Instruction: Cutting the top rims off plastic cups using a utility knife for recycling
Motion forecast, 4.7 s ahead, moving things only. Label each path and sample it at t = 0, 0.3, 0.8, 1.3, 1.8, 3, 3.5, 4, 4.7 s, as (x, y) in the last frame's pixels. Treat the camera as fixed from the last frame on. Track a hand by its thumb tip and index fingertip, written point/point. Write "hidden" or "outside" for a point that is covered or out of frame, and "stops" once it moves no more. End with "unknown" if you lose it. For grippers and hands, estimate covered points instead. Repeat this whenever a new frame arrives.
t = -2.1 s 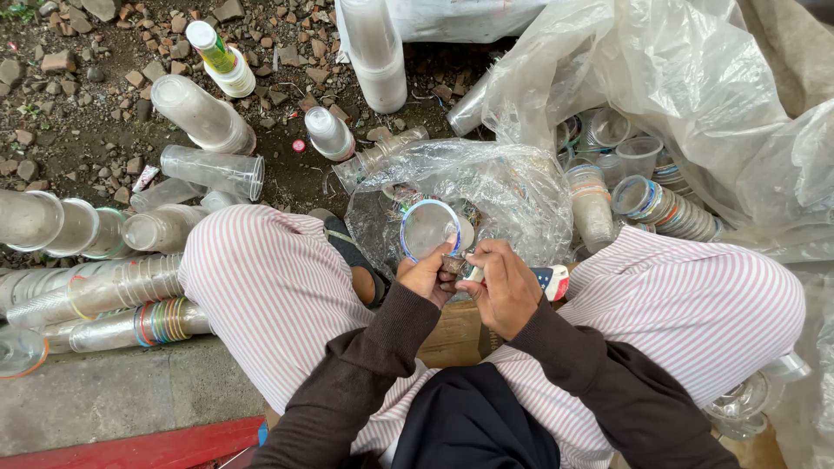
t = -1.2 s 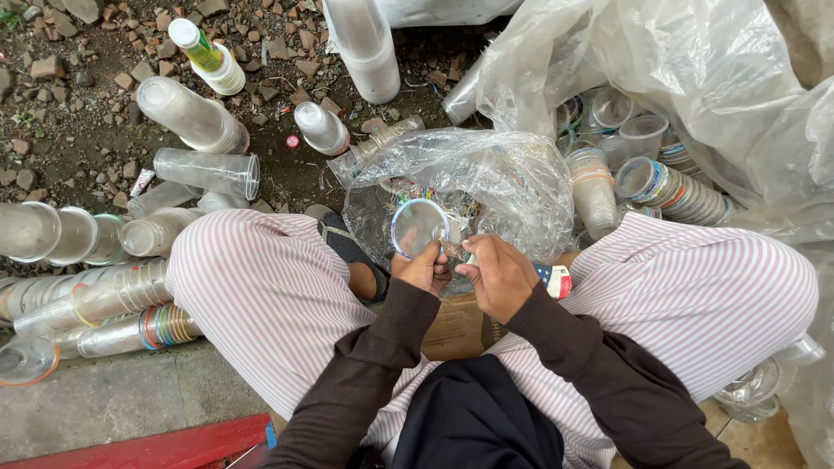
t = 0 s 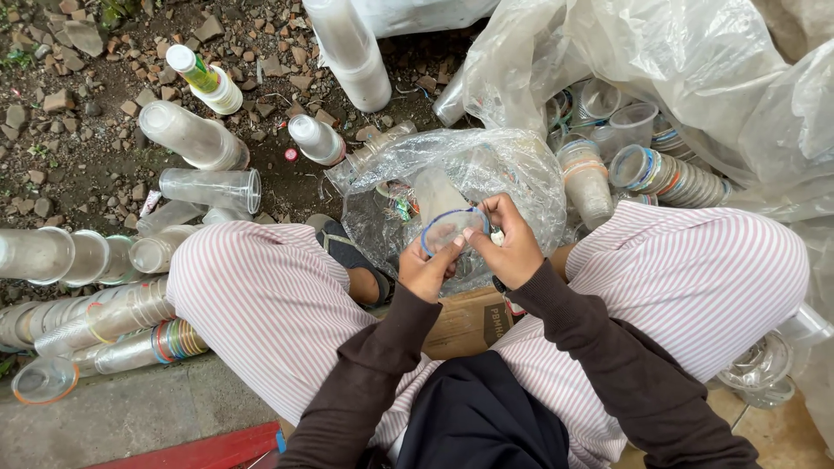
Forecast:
clear plastic cup with blue rim: (444, 214) (436, 213) (425, 213) (418, 217) (417, 221) (417, 234) (417, 249) (444, 242) (437, 239)
utility knife with stars-and-stripes handle: (499, 248) (497, 248) (491, 259) (474, 250) (493, 257) (485, 251) (505, 237) (495, 251) (498, 263)
left hand: (460, 242)/(451, 234) (452, 236)/(451, 231) (443, 232)/(440, 232) (435, 224)/(429, 226) (438, 221)/(433, 236) (444, 240)/(432, 252) (425, 267)/(405, 248) (475, 279)/(446, 249) (457, 254)/(453, 269)
right hand: (468, 229)/(477, 216) (466, 226)/(477, 222) (467, 246)/(486, 213) (463, 243)/(448, 214) (454, 261)/(467, 239) (444, 244)/(456, 230) (480, 228)/(489, 223) (463, 240)/(472, 248) (462, 271)/(472, 253)

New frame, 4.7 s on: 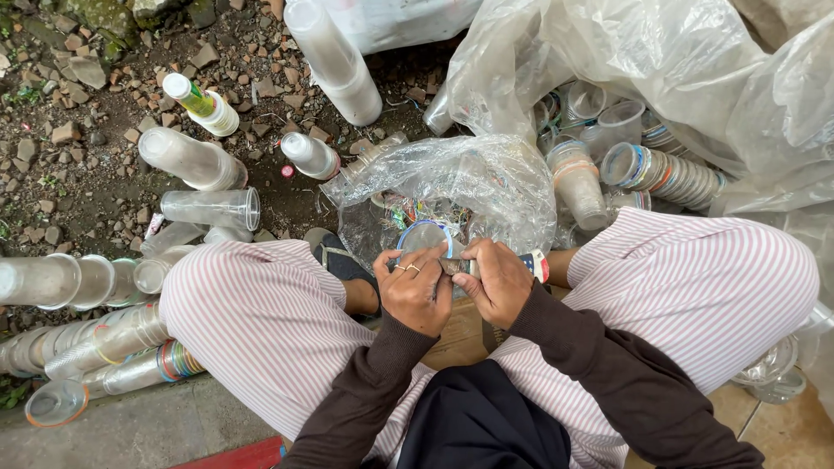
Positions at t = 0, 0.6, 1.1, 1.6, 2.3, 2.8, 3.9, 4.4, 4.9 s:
clear plastic cup with blue rim: (429, 246) (435, 266) (433, 250) (425, 248) (425, 246) (433, 253) (445, 226) (392, 225) (395, 226)
utility knife with stars-and-stripes handle: (493, 267) (513, 238) (483, 264) (490, 264) (484, 263) (507, 244) (507, 245) (480, 266) (498, 265)
left hand: (450, 261)/(446, 276) (450, 283)/(445, 296) (446, 262)/(444, 253) (445, 261)/(437, 279) (446, 265)/(438, 282) (445, 267)/(443, 286) (476, 271)/(409, 229) (420, 251)/(420, 242) (420, 254)/(428, 242)
right hand: (456, 277)/(466, 258) (498, 236)/(505, 228) (474, 265)/(466, 252) (460, 281)/(463, 258) (458, 285)/(458, 255) (484, 249)/(487, 232) (476, 227)/(487, 231) (452, 265)/(457, 249) (448, 266)/(462, 247)

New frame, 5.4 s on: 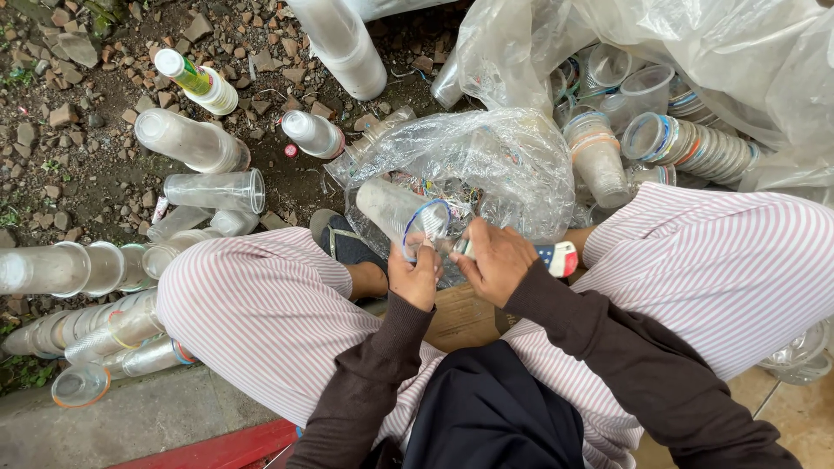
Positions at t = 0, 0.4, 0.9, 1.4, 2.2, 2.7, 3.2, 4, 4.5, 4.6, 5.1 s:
clear plastic cup with blue rim: (404, 218) (410, 225) (432, 220) (415, 222) (421, 227) (427, 229) (435, 228) (443, 218) (425, 226) (424, 223) (435, 232)
utility knife with stars-and-stripes handle: (506, 253) (516, 211) (492, 236) (497, 252) (507, 246) (507, 246) (495, 240) (504, 238) (491, 250) (499, 248) (522, 240)
left hand: (426, 248)/(427, 237) (424, 258)/(427, 253) (449, 246)/(453, 264) (431, 242)/(421, 265) (440, 252)/(424, 266) (441, 258)/(423, 272) (444, 249)/(430, 273) (453, 241)/(408, 231) (456, 239)/(450, 261) (445, 241)/(450, 257) (444, 247)/(452, 264)
right hand: (461, 252)/(468, 238) (484, 209)/(502, 193) (459, 235)/(475, 238) (455, 257)/(464, 236) (463, 260)/(471, 236) (464, 260)/(472, 235) (460, 245)/(474, 237) (466, 230)/(481, 242) (470, 255)/(474, 236) (471, 262)/(479, 235) (487, 247)/(493, 226)

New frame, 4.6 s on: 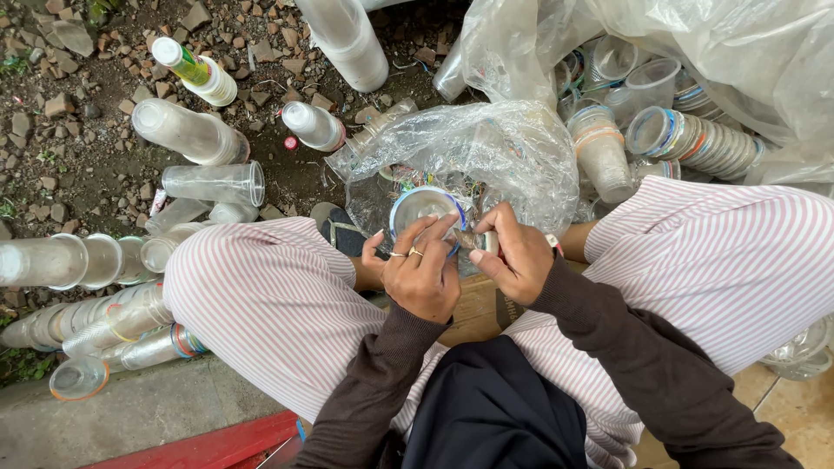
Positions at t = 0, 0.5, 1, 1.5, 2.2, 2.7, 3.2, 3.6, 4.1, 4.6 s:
clear plastic cup with blue rim: (427, 216) (438, 227) (454, 250) (448, 241) (450, 265) (461, 264) (444, 254) (451, 217) (427, 205) (430, 222)
utility knife with stars-and-stripes handle: (502, 242) (525, 234) (550, 218) (545, 224) (507, 249) (535, 239) (504, 245) (520, 231) (506, 259) (519, 253)
left hand: (449, 234)/(454, 251) (447, 241)/(455, 258) (462, 270)/(465, 291) (457, 257)/(461, 281) (477, 252)/(451, 208) (454, 237)/(460, 236) (442, 228)/(443, 226) (446, 233)/(431, 225) (453, 234)/(445, 223) (456, 248)/(456, 226)
right hand: (474, 257)/(482, 230) (490, 241)/(495, 220) (508, 225)/(515, 202) (507, 224)/(512, 211) (475, 246)/(488, 253) (488, 238)/(480, 242) (472, 246)/(477, 246) (484, 217)/(493, 227) (465, 266)/(476, 241) (474, 264)/(485, 239)

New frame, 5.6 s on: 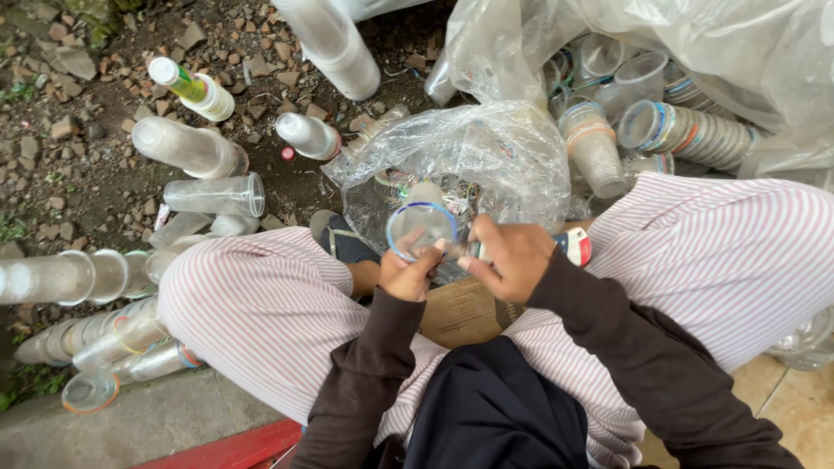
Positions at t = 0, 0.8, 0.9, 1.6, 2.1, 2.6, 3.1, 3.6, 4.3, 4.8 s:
clear plastic cup with blue rim: (422, 223) (441, 210) (447, 207) (444, 212) (437, 203) (428, 219) (426, 223) (440, 234) (464, 262) (445, 236)
utility knife with stars-and-stripes handle: (516, 249) (505, 224) (501, 228) (483, 248) (496, 241) (490, 240) (504, 232) (533, 208) (495, 240) (511, 230)
left hand: (440, 250)/(421, 230) (449, 240)/(424, 217) (446, 241)/(421, 219) (458, 233)/(456, 226) (434, 233)/(435, 231) (443, 242)/(441, 255) (441, 246)/(445, 261) (452, 255)/(447, 269) (450, 240)/(447, 250) (463, 250)/(465, 248)
right hand: (466, 261)/(477, 238) (465, 225)/(484, 206) (467, 229)/(485, 222) (458, 253)/(470, 245) (457, 252)/(466, 226) (458, 257)/(459, 228) (465, 259)/(466, 228) (505, 214)/(506, 189) (462, 259)/(463, 232) (482, 237)/(487, 216)

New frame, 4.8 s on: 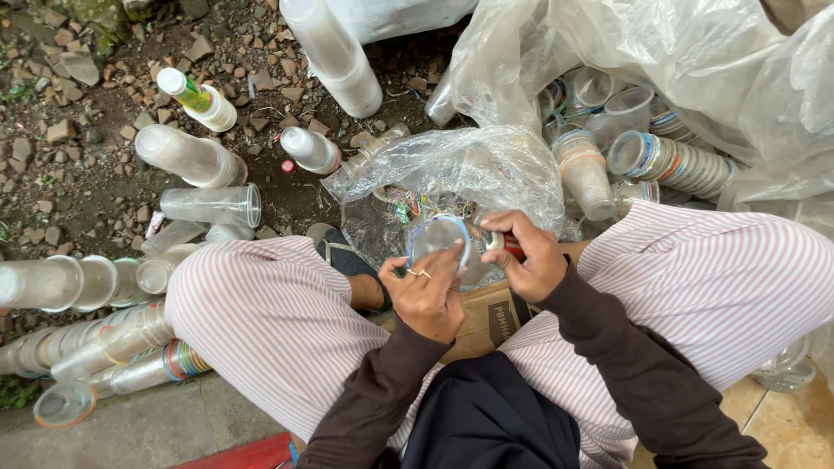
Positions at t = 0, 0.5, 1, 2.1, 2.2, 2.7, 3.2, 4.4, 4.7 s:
clear plastic cup with blue rim: (444, 248) (438, 241) (436, 245) (449, 257) (460, 266) (469, 247) (441, 223) (418, 215) (427, 229)
utility knife with stars-and-stripes handle: (508, 244) (503, 258) (505, 252) (527, 245) (554, 222) (540, 241) (502, 256) (496, 264) (512, 260)
left hand: (462, 261)/(464, 260) (454, 255)/(457, 262) (443, 257)/(449, 272) (451, 275)/(462, 274) (457, 280)/(470, 285) (470, 274)/(482, 270) (467, 253)/(467, 238) (440, 234)/(436, 254) (445, 241)/(436, 258)
right hand: (480, 250)/(485, 230) (473, 273)/(478, 248) (468, 276)/(473, 249) (482, 254)/(491, 238) (509, 224)/(522, 199) (501, 230)/(505, 233) (466, 254)/(470, 257) (460, 268)/(467, 249) (465, 260)/(475, 242)

